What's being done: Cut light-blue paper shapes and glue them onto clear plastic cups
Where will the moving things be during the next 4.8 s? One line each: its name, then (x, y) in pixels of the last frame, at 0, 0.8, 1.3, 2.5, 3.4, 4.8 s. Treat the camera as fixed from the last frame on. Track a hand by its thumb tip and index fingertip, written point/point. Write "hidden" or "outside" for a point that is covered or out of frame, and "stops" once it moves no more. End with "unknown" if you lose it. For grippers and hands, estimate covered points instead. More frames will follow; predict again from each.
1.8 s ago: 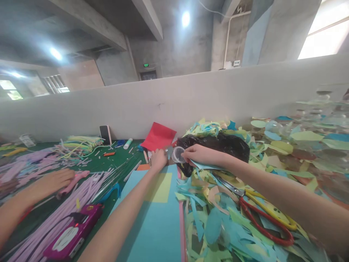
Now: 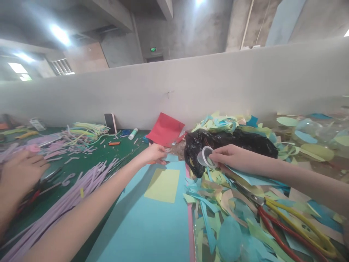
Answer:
clear plastic cup: (206, 156) (218, 158) (220, 159) (197, 171) (197, 179) (272, 231)
light-blue paper piece: (171, 157) (172, 155) (172, 153) (171, 151) (189, 183) outside
left hand: (169, 158)/(166, 156) (184, 150)/(182, 150) (172, 152)/(169, 152) (170, 151)/(169, 152) (181, 172)/(179, 172) (228, 235)/(255, 238)
right hand: (208, 156)/(220, 169) (217, 156)/(230, 170) (220, 157)/(232, 172) (201, 172)/(213, 185) (193, 172)/(208, 184) (280, 222)/outside

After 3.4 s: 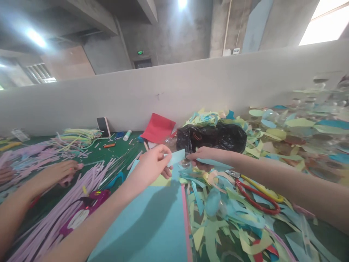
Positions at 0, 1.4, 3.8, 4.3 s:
clear plastic cup: (186, 162) (232, 184) (228, 183) (228, 183)
clear plastic cup: (215, 203) (215, 203) (227, 205) (227, 208)
light-blue paper piece: (176, 157) (195, 191) stops
pink hot glue gun: (305, 213) hidden hidden (302, 226)
left hand: (173, 157)/(171, 158) (211, 199)/(229, 198) (233, 218)/(229, 199) (235, 223)/(227, 204)
right hand: (183, 158)/(195, 166) (245, 183)/(265, 207) unknown

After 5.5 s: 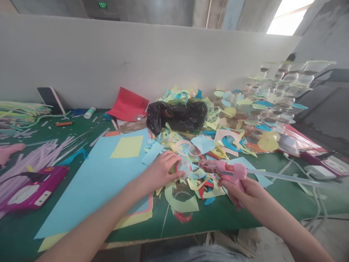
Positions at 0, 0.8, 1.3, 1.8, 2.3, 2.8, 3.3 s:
pink hot glue gun: (227, 170) (213, 166) (213, 167) (251, 162) (245, 166) hidden hidden
right hand: (218, 180)/(236, 201) (206, 176)/(222, 195) (208, 178)/(223, 197) (252, 170)/(252, 169) (248, 172)/(242, 160) (195, 153)/(191, 146) (194, 157)/(191, 146)

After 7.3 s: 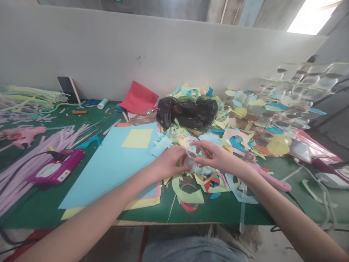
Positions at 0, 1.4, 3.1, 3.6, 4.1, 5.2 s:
clear plastic cup: (191, 149) (190, 153) (190, 158) stops
light-blue paper piece: (161, 146) (161, 146) (169, 131) (163, 133) (167, 135) (168, 134)
pink hot glue gun: (266, 176) (266, 176) (259, 168) hidden hidden (240, 161)
right hand: (194, 159)/(189, 145) (194, 159)/(189, 143) (262, 173)/(256, 166) unknown

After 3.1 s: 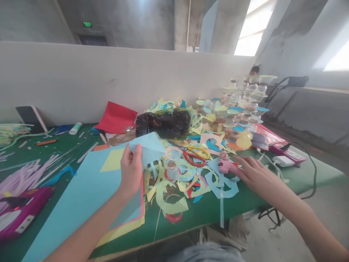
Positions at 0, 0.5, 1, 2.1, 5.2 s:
pink hot glue gun: (229, 167) hidden hidden (208, 165) (221, 163)
left hand: (140, 145)/(138, 157) (137, 146)/(134, 158) (141, 148)/(135, 160) (139, 147)/(134, 159) (142, 145)/(141, 141)

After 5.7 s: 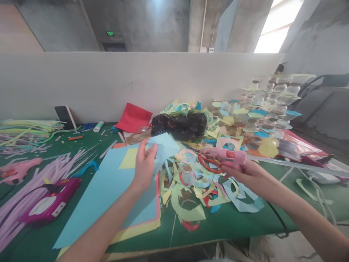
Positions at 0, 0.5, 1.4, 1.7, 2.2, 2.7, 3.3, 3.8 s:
pink hot glue gun: (232, 164) (219, 157) (227, 157) (227, 171) (226, 171) (240, 171) (226, 163) (223, 162)

